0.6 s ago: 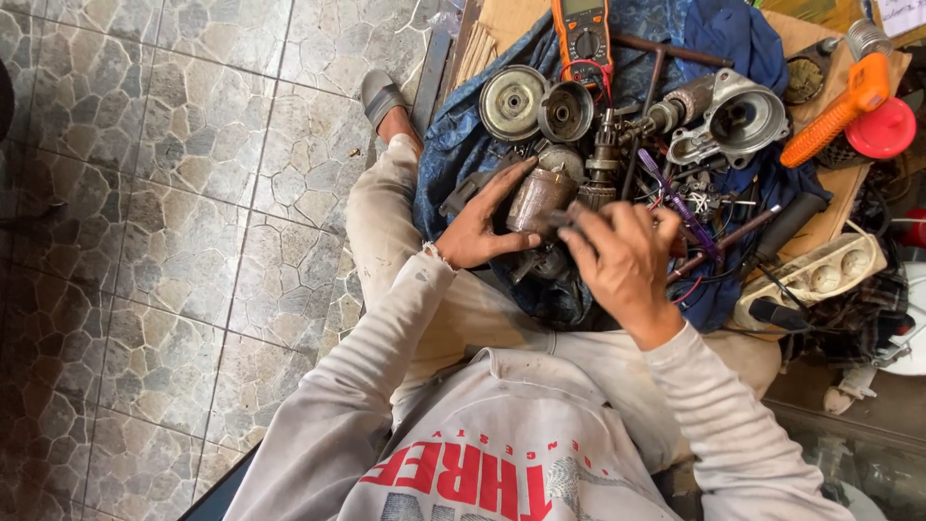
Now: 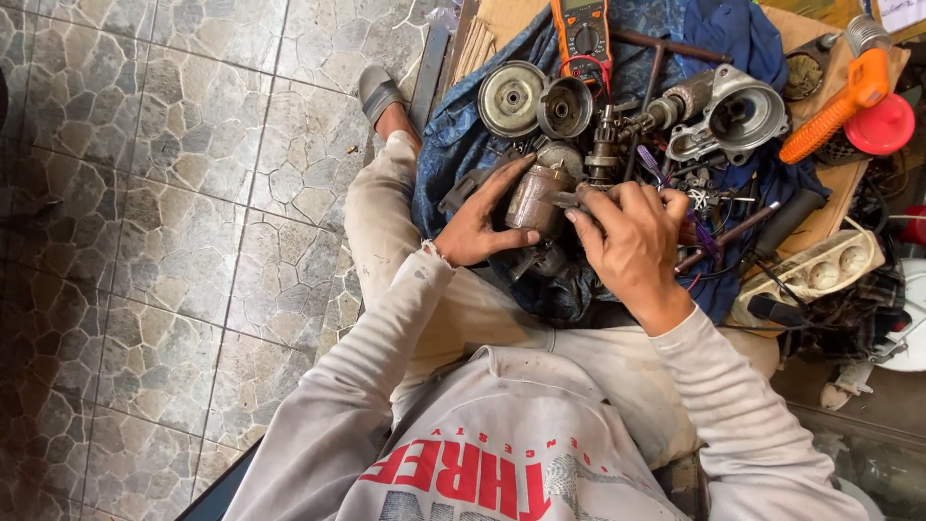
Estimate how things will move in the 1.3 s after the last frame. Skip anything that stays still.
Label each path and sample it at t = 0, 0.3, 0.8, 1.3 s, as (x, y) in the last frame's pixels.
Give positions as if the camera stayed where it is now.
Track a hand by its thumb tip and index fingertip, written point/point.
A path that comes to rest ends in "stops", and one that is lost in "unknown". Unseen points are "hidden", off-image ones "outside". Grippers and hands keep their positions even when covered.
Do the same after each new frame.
small flat gray scraping tool: (566, 200) (554, 209) (547, 213) (551, 217)
right hand: (570, 212)/(579, 191) (558, 221)/(567, 200) stops

